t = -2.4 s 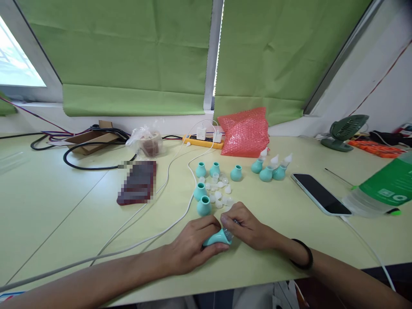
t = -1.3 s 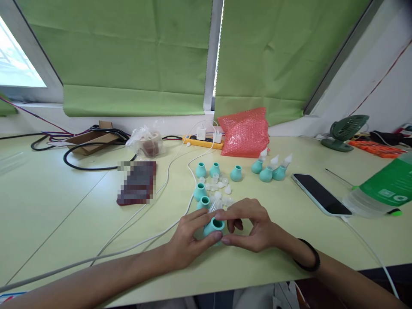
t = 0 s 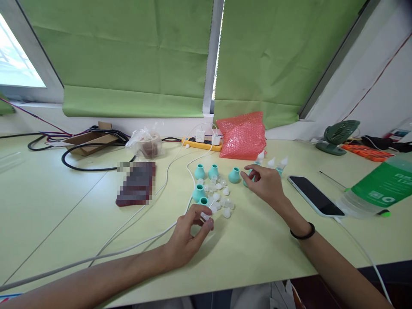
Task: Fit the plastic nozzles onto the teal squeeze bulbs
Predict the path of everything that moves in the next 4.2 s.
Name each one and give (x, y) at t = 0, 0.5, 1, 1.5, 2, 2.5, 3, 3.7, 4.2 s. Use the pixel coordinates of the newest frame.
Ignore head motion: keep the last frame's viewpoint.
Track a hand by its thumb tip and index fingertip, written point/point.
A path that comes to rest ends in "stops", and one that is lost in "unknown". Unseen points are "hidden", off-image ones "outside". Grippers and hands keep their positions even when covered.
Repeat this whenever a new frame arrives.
clear plastic nozzle tube: (207, 215) (212, 219) (208, 215) (209, 217) (209, 218) (209, 219) (211, 222) (211, 223) (212, 226)
left hand: (209, 221)/(209, 217) (215, 226)/(213, 211) (213, 219)/(213, 212) (213, 221)/(213, 213) (213, 222)/(211, 214) (213, 224)/(212, 215) (215, 227)/(214, 218) (214, 227)/(214, 221) (215, 230)/(215, 223)
right hand: (243, 177)/(243, 173) (215, 227)/(213, 217) (220, 218)/(213, 214) (221, 222)/(214, 212) (219, 218)/(215, 216) (222, 217)/(215, 216) (222, 220)/(217, 220) (221, 218)/(219, 223) (222, 221)/(221, 227)

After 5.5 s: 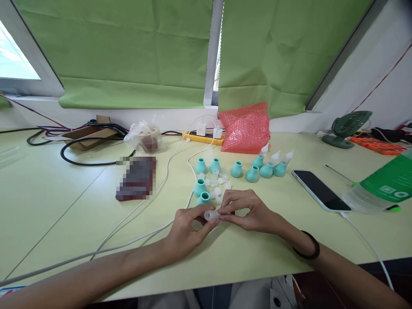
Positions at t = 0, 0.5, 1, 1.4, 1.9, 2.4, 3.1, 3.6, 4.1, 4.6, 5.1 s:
small white plastic insert: hidden hidden hidden hidden hidden hidden hidden hidden (221, 214) (224, 196) (224, 189)
left hand: (216, 220)/(215, 211) (216, 221)/(216, 211) (216, 221)/(214, 212) (216, 222)/(216, 213) (216, 224)/(217, 215) (217, 224)/(218, 216) (216, 222)/(215, 215) (217, 221)/(216, 215) (217, 221)/(216, 215) (214, 220)/(215, 215) (215, 224)/(214, 220)
right hand: (223, 219)/(218, 219) (223, 219)/(216, 211) (222, 216)/(217, 218) (224, 216)/(218, 216) (222, 217)/(220, 219) (224, 217)/(221, 219) (225, 216)/(220, 211) (224, 219)/(221, 219) (226, 215)/(224, 217) (230, 197)/(228, 197) (226, 186)/(225, 187)

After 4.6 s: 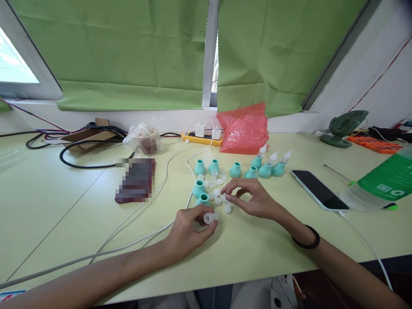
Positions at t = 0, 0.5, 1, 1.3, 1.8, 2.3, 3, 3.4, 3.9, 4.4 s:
clear plastic nozzle tube: (210, 218) (211, 222) (210, 214) (214, 217) (222, 185) hidden hidden hidden hidden hidden
teal squeeze bulb with clear tube: (265, 171) (265, 171) (265, 171) (265, 171) (265, 171) (262, 160) (246, 158) (221, 210) (221, 239) (212, 235)
white nozzle tip: (274, 156) (274, 156) (274, 156) (274, 156) (274, 156) (269, 153) (281, 154) (247, 194) (247, 205) (222, 187)
left hand: (213, 222)/(214, 216) (214, 225)/(213, 221) (214, 219)/(212, 217) (214, 222)/(214, 215) (212, 227)/(219, 225) (225, 255)/(236, 239) (217, 243)/(227, 230) (220, 242)/(213, 216) (224, 256)/(227, 235) (209, 246)/(220, 230)
right hand: (229, 198)/(226, 198) (225, 187)/(225, 188) (219, 219)/(212, 210) (222, 223)/(215, 214) (225, 191)/(221, 183) (254, 158)/(256, 144) (270, 159)/(279, 150) (250, 196)/(254, 191) (244, 201)/(247, 203) (223, 193)/(219, 184)

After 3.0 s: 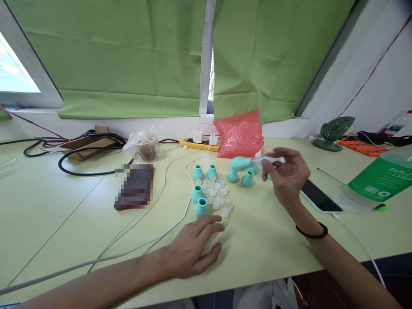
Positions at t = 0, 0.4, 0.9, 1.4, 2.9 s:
teal squeeze bulb with clear tube: (241, 163) (219, 214) (219, 243) (211, 239) (207, 238)
white nozzle tip: (273, 160) (243, 198) (243, 208) (220, 191) hidden
left hand: (216, 247)/(225, 234) (219, 246)/(211, 220) (222, 260)/(226, 239) (208, 251)/(218, 234) (213, 224)/(208, 225)
right hand: (264, 164)/(272, 155) (246, 200)/(250, 195) (241, 205)/(244, 207) (221, 197)/(217, 189) (219, 219)/(214, 216)

